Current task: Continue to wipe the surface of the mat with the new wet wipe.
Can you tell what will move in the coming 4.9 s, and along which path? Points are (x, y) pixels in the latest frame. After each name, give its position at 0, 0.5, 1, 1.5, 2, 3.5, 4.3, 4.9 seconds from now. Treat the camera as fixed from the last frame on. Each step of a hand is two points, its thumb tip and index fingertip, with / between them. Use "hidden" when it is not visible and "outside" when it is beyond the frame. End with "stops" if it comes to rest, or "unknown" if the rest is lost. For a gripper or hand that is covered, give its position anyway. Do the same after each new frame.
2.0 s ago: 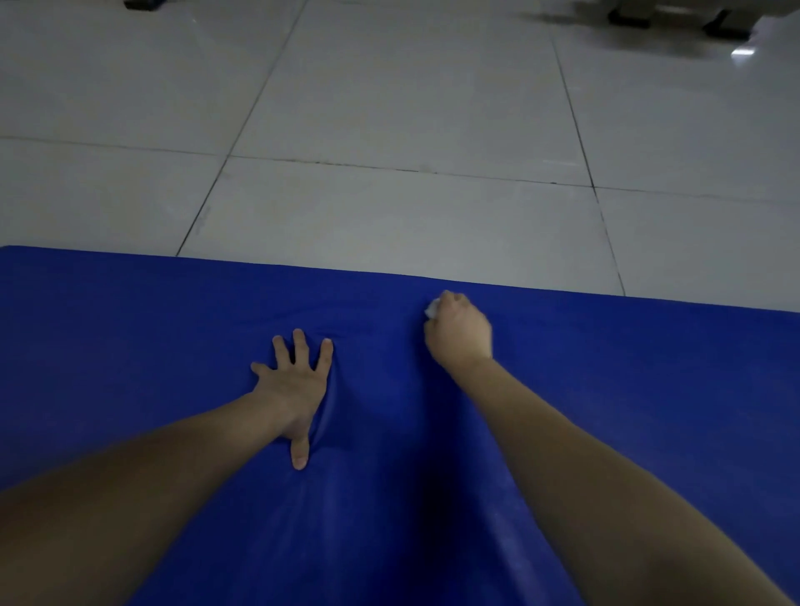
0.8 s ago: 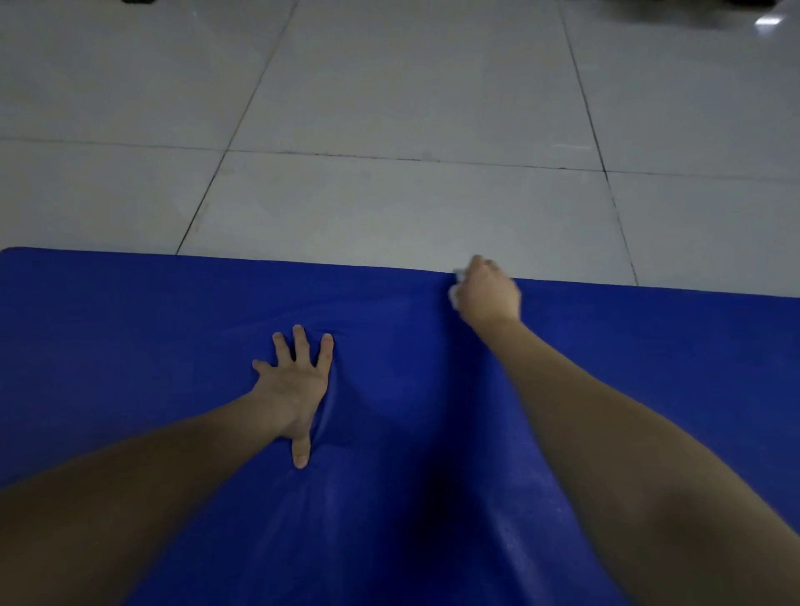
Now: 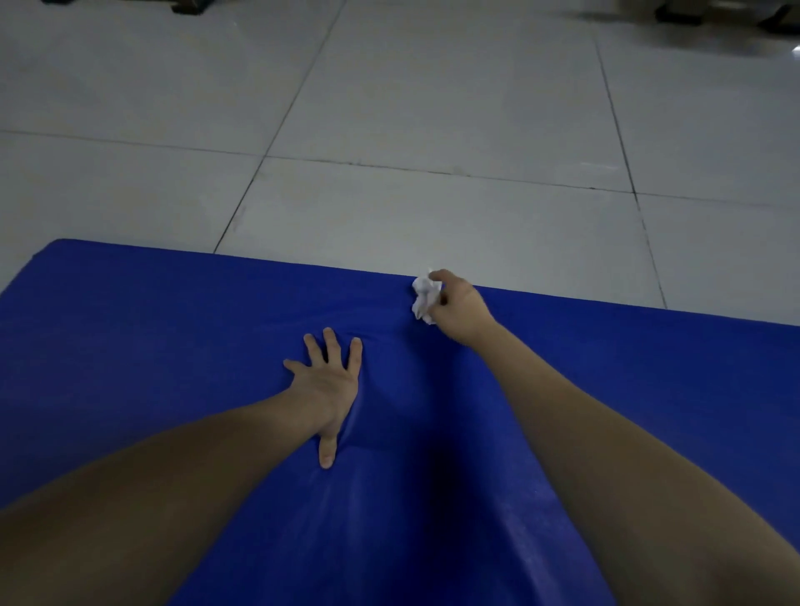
white wet wipe: (426, 296) (437, 295) (386, 290) (342, 285) (444, 303) (370, 320) (310, 332) (385, 349)
left hand: (331, 460)/(355, 333) (424, 320)/(422, 307) (432, 292)/(438, 287) (337, 283)/(328, 278) (443, 299)/(428, 310) (364, 323)/(358, 327) (299, 335)/(297, 339) (386, 367)/(393, 366)
right hand: (433, 300)/(430, 290) (452, 389)/(496, 329) (449, 383)/(488, 336) (448, 385)/(490, 335) (448, 386)/(488, 338) (448, 383)/(491, 336) (480, 391)/(502, 353) (451, 442)/(483, 383)

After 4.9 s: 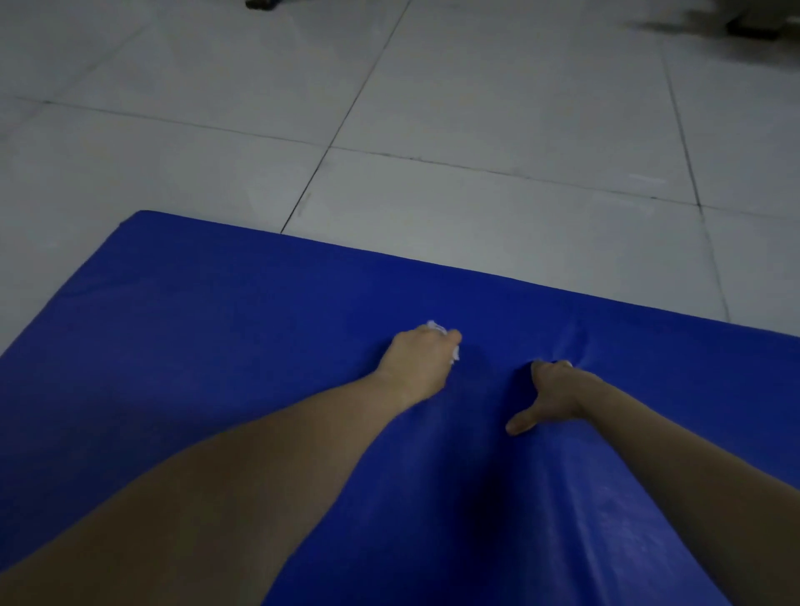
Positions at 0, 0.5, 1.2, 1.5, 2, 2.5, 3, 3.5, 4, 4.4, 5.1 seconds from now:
white wet wipe: (445, 336) (415, 347) (397, 347) (349, 348) (471, 386) (401, 363) (464, 399) (343, 370) (489, 437) (314, 392) (411, 422)
left hand: (445, 354)/(451, 353) (406, 340)/(397, 346) (379, 356)/(390, 351) (336, 352)/(334, 350) (466, 384)/(460, 381) (393, 365)/(387, 360) (459, 396)/(447, 396) (335, 368)/(327, 369) (477, 446)/(469, 431) (302, 407)/(295, 405) (399, 434)/(398, 412)
right hand: (506, 431)/(536, 379) (503, 433)/(537, 380) (479, 482)/(526, 437) (479, 481)/(526, 433) (478, 482)/(523, 439) (479, 482)/(528, 439) (463, 532)/(525, 472) (463, 529)/(521, 469) (463, 530)/(513, 474) (465, 527)/(520, 474) (464, 529)/(520, 473)

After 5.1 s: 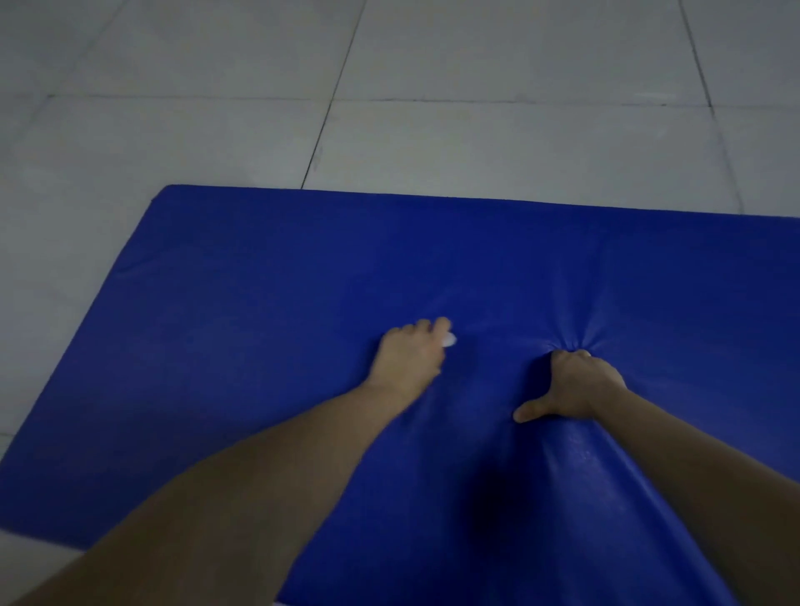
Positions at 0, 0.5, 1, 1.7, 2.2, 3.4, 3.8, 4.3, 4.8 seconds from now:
white wet wipe: (449, 339) (418, 338) (460, 365) (553, 394) (340, 362) (388, 391) (527, 448) (334, 395) hidden
left hand: (439, 351)/(436, 332) (407, 345)/(413, 335) (453, 369)/(454, 368) (538, 397)/(534, 399) (337, 363)/(329, 368) (381, 389)/(375, 402) (518, 441)/(515, 450) (326, 393)/(322, 406) (520, 444)/(518, 444)
right hand: (508, 416)/(551, 372) (507, 417)/(552, 376) (506, 416)/(551, 377) (532, 422)/(562, 384) (511, 469)/(553, 401) (508, 471)/(547, 409) (527, 485)/(551, 421) (520, 481)/(548, 410) (526, 480)/(554, 410)

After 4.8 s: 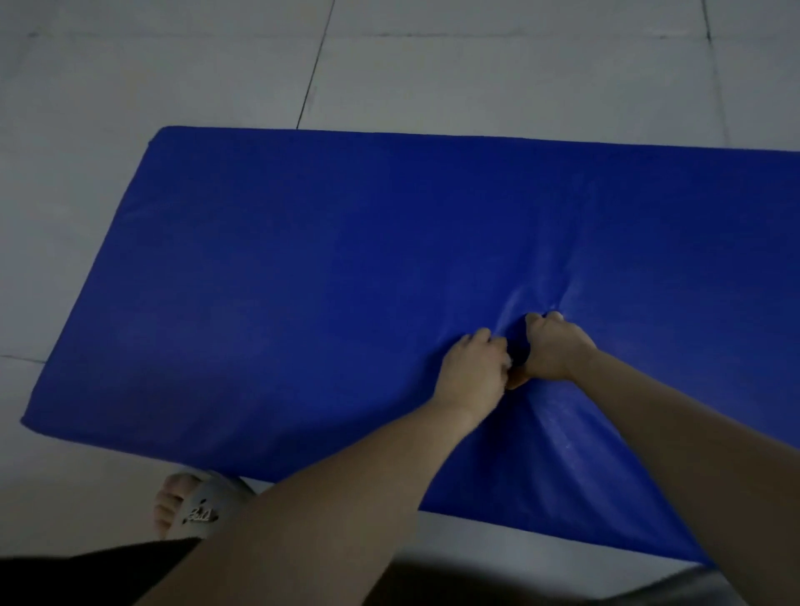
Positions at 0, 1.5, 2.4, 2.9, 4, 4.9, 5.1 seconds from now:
white wet wipe: hidden (365, 349) (504, 353) (428, 344) (502, 389) hidden hidden
left hand: (501, 357)/(500, 358) (353, 352)/(353, 361) (512, 381)/(518, 365) (425, 342)/(422, 347) (494, 395)/(493, 397) (499, 426)/(504, 422) (480, 409)/(472, 405)
right hand: (505, 389)/(534, 333) (487, 412)/(535, 359) (522, 370)/(538, 352) (488, 412)/(533, 356) (491, 438)/(527, 378) (504, 431)/(527, 371) (508, 439)/(524, 371)

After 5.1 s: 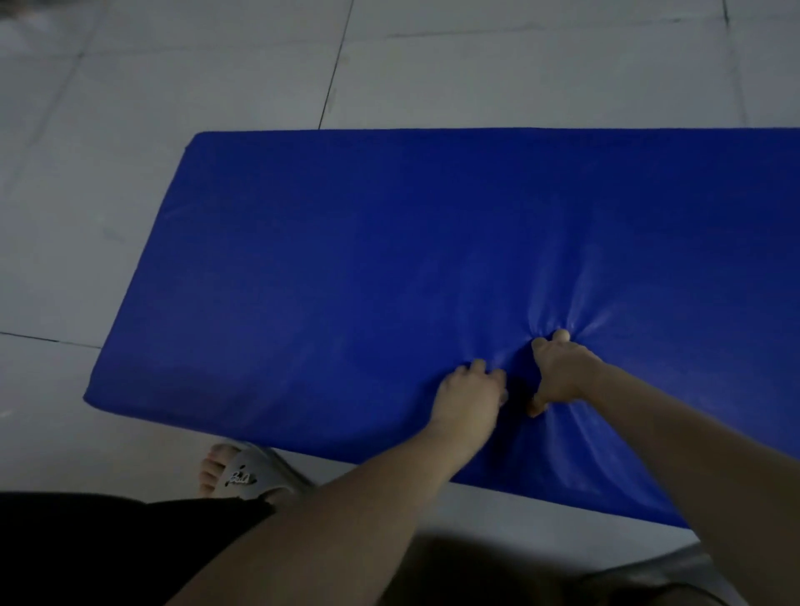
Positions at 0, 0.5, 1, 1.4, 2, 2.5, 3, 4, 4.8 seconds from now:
white wet wipe: hidden (409, 371) (523, 416) (367, 372) (467, 413) (459, 414) (382, 410) (371, 425) (432, 446)
left hand: (496, 386)/(489, 383) (403, 362)/(400, 369) (508, 409)/(508, 406) (357, 372)/(354, 382) (456, 406)/(458, 395) (450, 408)/(449, 418) (371, 402)/(367, 410) (359, 422)/(357, 433) (418, 445)/(416, 436)
right hand: (524, 415)/(540, 352) (522, 418)/(540, 349) (526, 469)/(562, 413) (526, 467)/(566, 400) (524, 465)/(561, 403) (522, 467)/(562, 400) (520, 466)/(558, 401) stops

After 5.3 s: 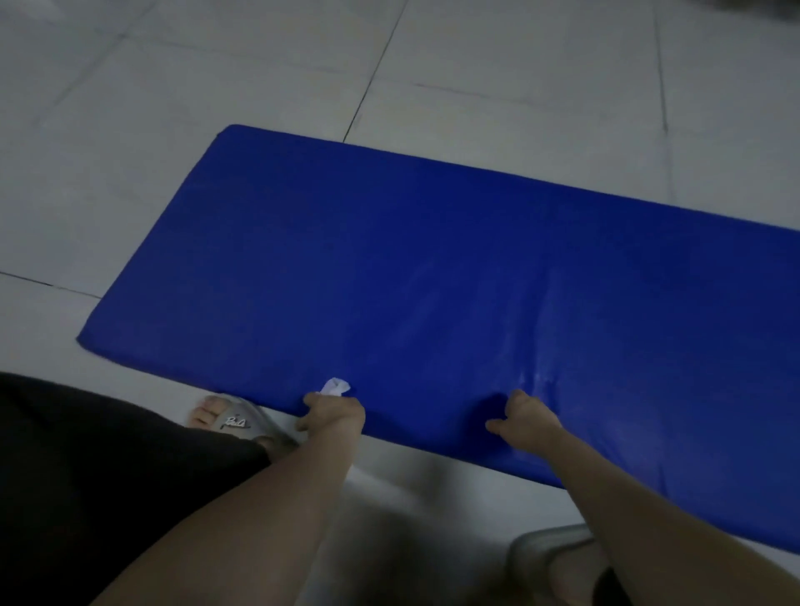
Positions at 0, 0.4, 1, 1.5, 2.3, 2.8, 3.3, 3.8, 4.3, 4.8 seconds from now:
white wet wipe: (334, 389) (332, 361) (328, 301) (398, 263) (607, 389) (570, 396) (507, 356) (499, 422) (544, 453) (597, 493)
blue exercise mat: (494, 304) (468, 305) (541, 284) (602, 193) (700, 298) (704, 319) (668, 319) (668, 319) (661, 334) (637, 354)
right hand: (488, 419)/(517, 403) (469, 419)/(479, 419) (547, 374)/(564, 374) (717, 204)/(759, 183) (658, 388)/(662, 391) (656, 438)/(673, 445) (509, 350)/(498, 369) (502, 420)/(515, 426) (533, 441)/(549, 455) (597, 479)/(610, 497)

